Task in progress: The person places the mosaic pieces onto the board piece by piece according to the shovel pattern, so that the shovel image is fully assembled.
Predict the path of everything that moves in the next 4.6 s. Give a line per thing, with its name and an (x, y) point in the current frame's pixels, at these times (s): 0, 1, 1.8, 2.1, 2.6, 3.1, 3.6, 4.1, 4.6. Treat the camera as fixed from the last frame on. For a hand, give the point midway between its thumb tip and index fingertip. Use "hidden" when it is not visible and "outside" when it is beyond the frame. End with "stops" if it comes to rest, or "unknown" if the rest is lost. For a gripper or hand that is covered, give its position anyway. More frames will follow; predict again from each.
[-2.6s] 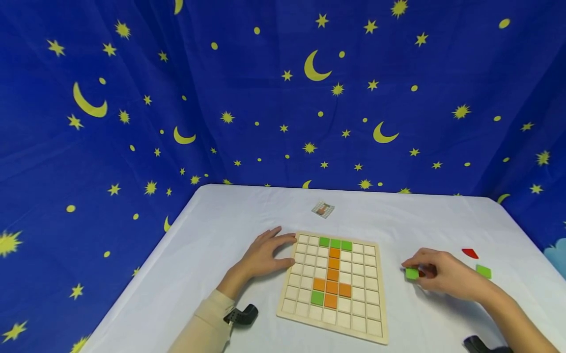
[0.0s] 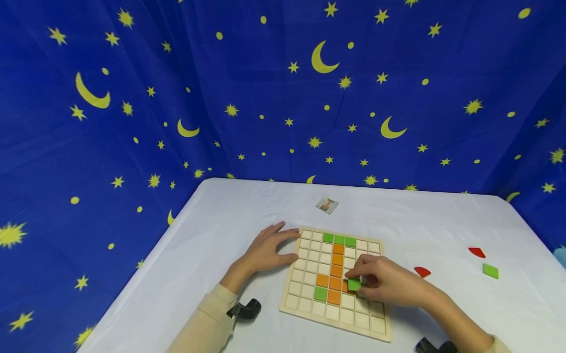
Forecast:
green square tile: (354, 284) (348, 303) stops
right hand: (348, 287) (343, 307) (346, 304) (344, 303) (351, 292) (370, 280) (408, 273) (452, 279) (484, 275)

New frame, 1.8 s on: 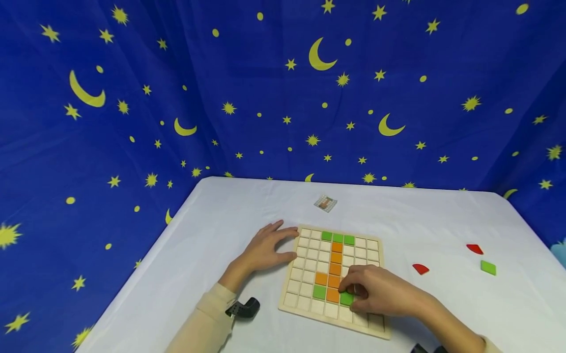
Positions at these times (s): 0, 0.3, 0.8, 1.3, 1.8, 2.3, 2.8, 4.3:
green square tile: (488, 268) (488, 268) (488, 268) (488, 268) (488, 268) (489, 269) (490, 270) (473, 271)
right hand: (344, 303) (343, 301) (350, 290) (368, 278) (407, 270) (450, 276) (482, 272) (472, 273)

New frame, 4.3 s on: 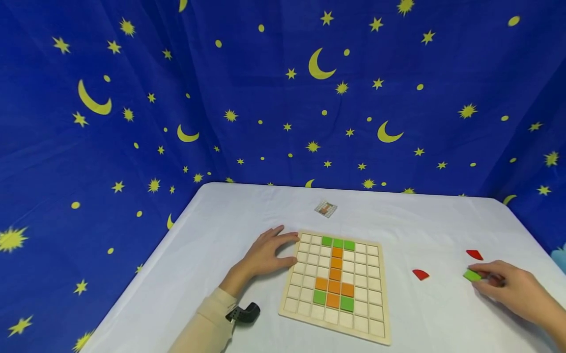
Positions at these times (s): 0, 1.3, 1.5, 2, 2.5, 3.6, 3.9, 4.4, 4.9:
green square tile: (473, 276) (404, 260) (396, 260) (378, 268) (363, 278) (337, 291) (331, 295) (322, 306) (321, 312)
right hand: (472, 278) (402, 263) (393, 262) (376, 269) (360, 280) (332, 294) (325, 298) (317, 310) (314, 315)

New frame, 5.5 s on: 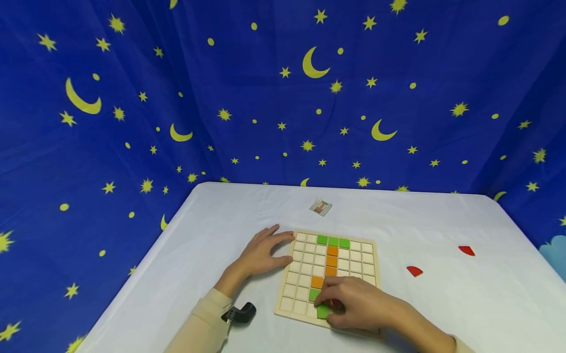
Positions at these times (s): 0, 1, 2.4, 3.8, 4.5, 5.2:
right hand: (319, 315) (323, 317) (374, 274) (411, 272) (404, 275) (406, 277)

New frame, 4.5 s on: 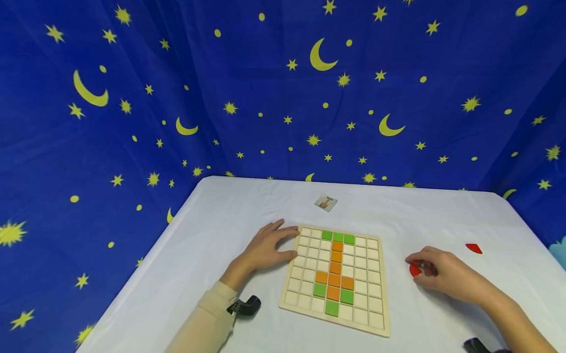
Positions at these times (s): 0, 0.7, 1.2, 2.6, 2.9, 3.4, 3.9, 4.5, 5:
red quarter-circle tile: (415, 270) (415, 271) (405, 272) (356, 277) (348, 280) (334, 284) (322, 295) (320, 303) (320, 306)
right hand: (410, 272) (411, 274) (403, 274) (351, 280) (342, 281) (328, 286) (316, 297) (313, 306) (314, 309)

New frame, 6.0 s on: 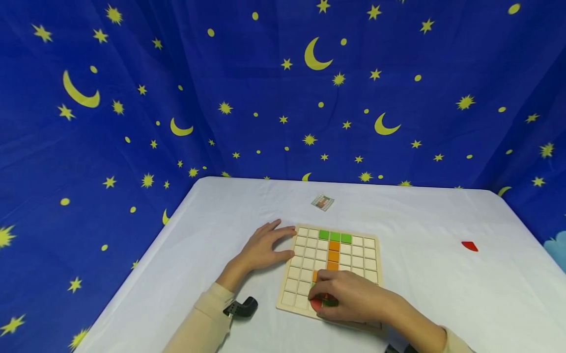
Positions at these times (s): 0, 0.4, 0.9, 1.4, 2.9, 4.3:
red quarter-circle tile: (470, 246) (470, 246) (470, 246) (470, 246) (470, 246) (455, 247)
right hand: (310, 308) (321, 300) (357, 275) (387, 256) (454, 239) (444, 248)

